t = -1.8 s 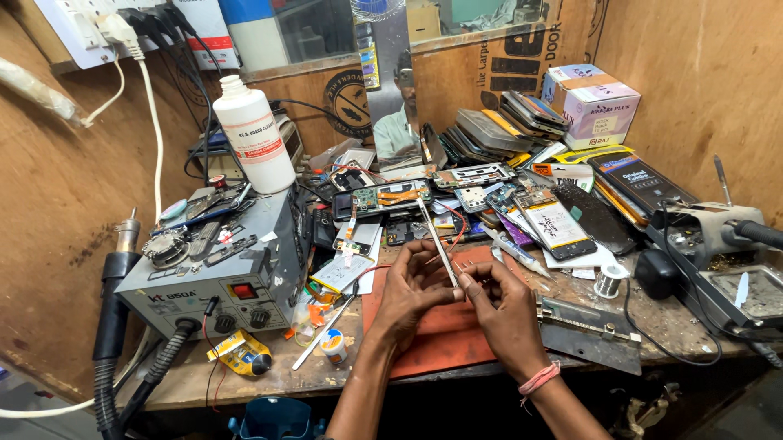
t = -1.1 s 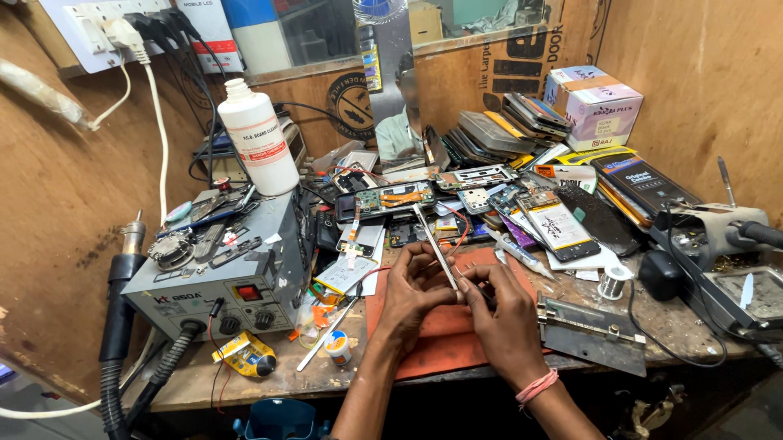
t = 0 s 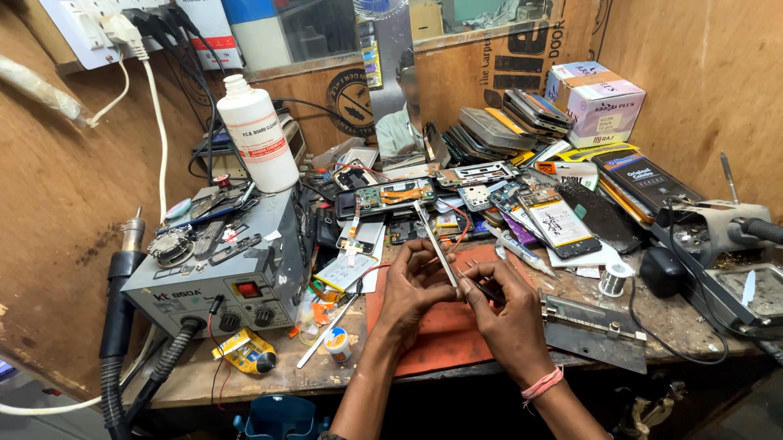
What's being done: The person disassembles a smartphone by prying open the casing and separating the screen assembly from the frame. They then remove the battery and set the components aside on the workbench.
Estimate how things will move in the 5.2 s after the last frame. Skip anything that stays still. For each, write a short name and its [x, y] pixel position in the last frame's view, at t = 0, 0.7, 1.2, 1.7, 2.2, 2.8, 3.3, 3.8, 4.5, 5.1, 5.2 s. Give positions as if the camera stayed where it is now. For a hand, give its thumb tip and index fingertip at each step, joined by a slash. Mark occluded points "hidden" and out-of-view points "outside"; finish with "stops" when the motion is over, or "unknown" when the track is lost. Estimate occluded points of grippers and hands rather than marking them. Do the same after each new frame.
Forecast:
left hand: [461, 295]/[436, 250] [460, 295]/[436, 249] [461, 297]/[440, 250] [462, 299]/[443, 251] [465, 300]/[444, 253] [463, 296]/[444, 252] [458, 291]/[444, 249] [454, 289]/[441, 251] [443, 276]/[424, 241] [448, 279]/[432, 245] [450, 280]/[434, 246]
right hand: [465, 284]/[467, 281] [465, 286]/[467, 284] [464, 282]/[465, 279] [462, 279]/[464, 277] [461, 273]/[462, 270] [461, 271]/[459, 270] [459, 268]/[456, 269] [454, 273]/[451, 271] [481, 257]/[479, 249] [446, 273]/[441, 249] [447, 274]/[441, 249]

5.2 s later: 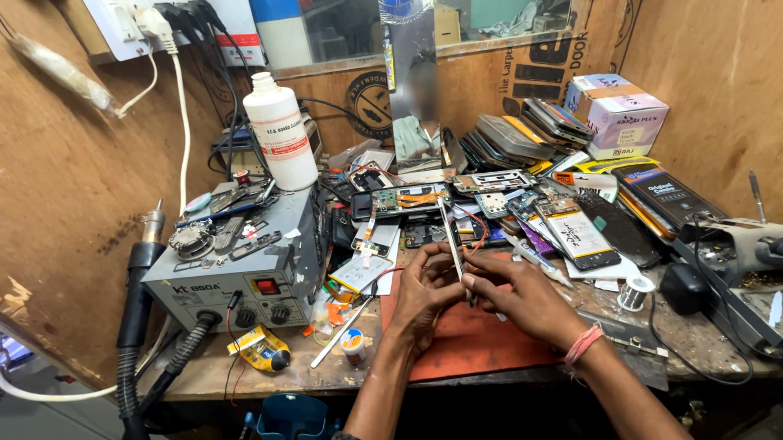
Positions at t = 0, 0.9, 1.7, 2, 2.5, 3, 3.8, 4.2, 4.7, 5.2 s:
silver smartphone frame: [451, 246] [455, 249] [456, 251] [457, 250] [453, 250] [454, 247] [454, 252] [455, 254] [463, 262] [461, 266]
red-backed phone screen assembly: [455, 246] [461, 249] [462, 250] [465, 250] [463, 249] [464, 245] [464, 249] [466, 253] [470, 261] [468, 264]
left hand: [468, 286]/[452, 251] [468, 282]/[454, 252] [472, 288]/[459, 251] [473, 285]/[457, 251] [464, 282]/[456, 249] [460, 268]/[457, 249] [457, 271]/[458, 251] [459, 271]/[462, 256] [461, 281]/[459, 251] [467, 277]/[459, 254]
right hand: [466, 280]/[460, 255] [466, 288]/[466, 267] [461, 278]/[469, 236] [465, 278]/[472, 238] [464, 274]/[471, 236] [458, 268]/[476, 237] [464, 266]/[474, 247] [463, 268]/[477, 253] [475, 273]/[471, 259] [474, 275]/[475, 261]

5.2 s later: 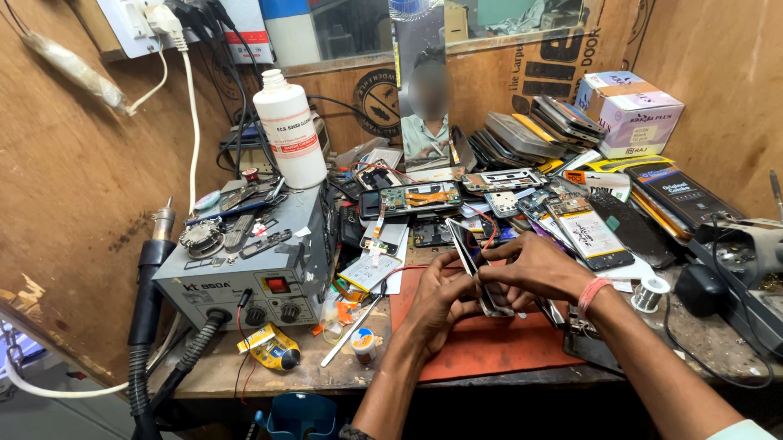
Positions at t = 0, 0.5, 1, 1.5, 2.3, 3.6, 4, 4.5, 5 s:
silver smartphone frame: [471, 265] [471, 266] [477, 263] [487, 263] [490, 261] [498, 253] [482, 254] [492, 255] [489, 257]
red-backed phone screen assembly: [478, 263] [479, 263] [483, 263] [493, 262] [498, 259] hidden [492, 253] [504, 255] [496, 257]
left hand: [478, 276]/[469, 253] [482, 278]/[465, 248] [490, 280]/[464, 249] [494, 288]/[463, 248] [501, 298]/[466, 243] [487, 277]/[457, 239] [497, 284]/[455, 232] [489, 271]/[456, 234] [497, 288]/[461, 234]
right hand: [485, 274]/[485, 260] [483, 274]/[485, 257] [497, 269]/[483, 257] [501, 264]/[493, 252] [516, 260]/[491, 258] [524, 264]/[496, 257] [504, 267]/[479, 258] [513, 274]/[495, 260] [507, 278]/[488, 261]

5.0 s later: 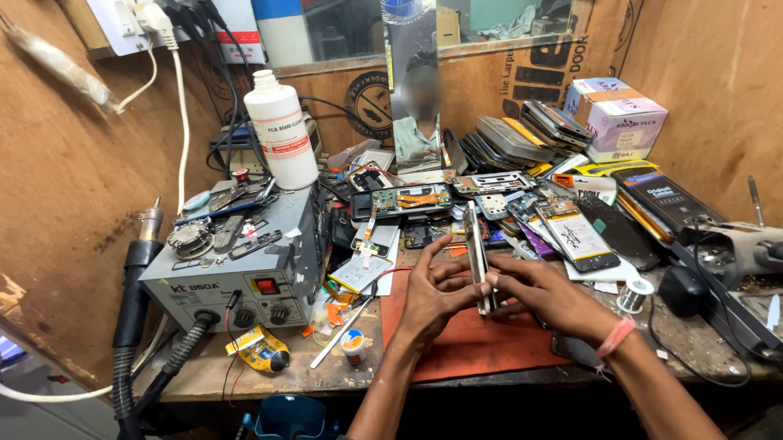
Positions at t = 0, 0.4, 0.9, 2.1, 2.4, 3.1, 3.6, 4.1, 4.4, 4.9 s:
silver smartphone frame: [477, 259] [471, 258] [469, 260] [487, 262] [487, 264] [489, 265] [490, 265] [491, 264] [491, 265] [464, 246]
red-backed phone screen assembly: [483, 259] [477, 259] [476, 259] [493, 262] [494, 264] [496, 266] [497, 265] [498, 264] [498, 265] [478, 246]
left hand: [484, 289]/[450, 236] [475, 283]/[447, 240] [474, 284]/[447, 240] [489, 301]/[461, 235] [490, 304]/[460, 234] [491, 305]/[460, 234] [489, 306]/[460, 234] [491, 305]/[461, 234] [490, 306]/[461, 234] [458, 283]/[436, 230]
right hand: [494, 279]/[476, 263] [482, 275]/[465, 260] [480, 275]/[469, 256] [488, 265]/[476, 195] [493, 258]/[478, 204] [502, 246]/[481, 214] [501, 244]/[488, 211] [500, 232]/[489, 205] [502, 233]/[501, 205] [456, 259]/[487, 205]

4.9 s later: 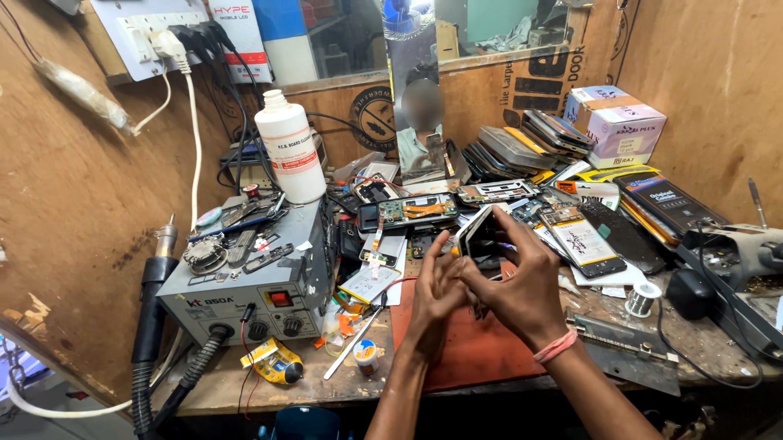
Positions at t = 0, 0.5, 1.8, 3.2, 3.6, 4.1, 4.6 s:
silver smartphone frame: [473, 251] [466, 259] [468, 250] [462, 248] [455, 248] [454, 248] [450, 253]
red-backed phone screen assembly: [487, 251] [480, 259] [479, 256] [477, 246] [473, 246] [472, 246] [467, 254]
left hand: [468, 288]/[445, 235] [447, 257]/[459, 269] [449, 249]/[460, 268] [463, 261]/[458, 246] [459, 257]/[457, 249] [458, 256]/[458, 252] [462, 261]/[455, 256]
right hand: [466, 264]/[496, 210] [454, 271]/[486, 212] [457, 264]/[498, 216] [470, 262]/[491, 219] [471, 264]/[485, 221] [472, 265]/[485, 222] [466, 267]/[475, 225]

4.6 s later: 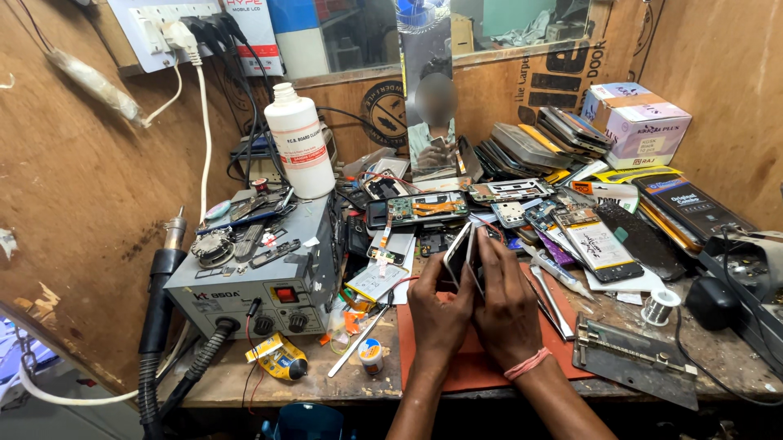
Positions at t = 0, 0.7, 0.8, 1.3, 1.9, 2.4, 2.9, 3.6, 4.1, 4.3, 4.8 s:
silver smartphone frame: [458, 257] [451, 260] [451, 260] [433, 261] [485, 270] [503, 267] [502, 259] [485, 254] [487, 250] [480, 255] [450, 259]
red-backed phone screen assembly: [475, 258] [474, 260] [475, 260] [471, 267] [501, 263] [527, 264] [527, 266] [525, 265] [529, 269] [517, 273] [498, 265]
left hand: [469, 265]/[462, 259] [461, 260]/[468, 260] [461, 261]/[466, 257] [447, 254]/[455, 262] [489, 269]/[467, 241] [471, 265]/[473, 257] [506, 302]/[492, 251] [462, 276]/[469, 256] [460, 268]/[449, 251] [474, 272]/[456, 247] [460, 258]/[462, 260]
right hand: [473, 272]/[483, 228] [477, 273]/[476, 233] [478, 270]/[476, 233] [476, 280]/[478, 254] [503, 267]/[493, 266] [525, 260]/[499, 248] [520, 260]/[508, 254] [529, 251]/[519, 256] [535, 254]/[524, 257] [522, 256]/[507, 256] [488, 263]/[478, 268]

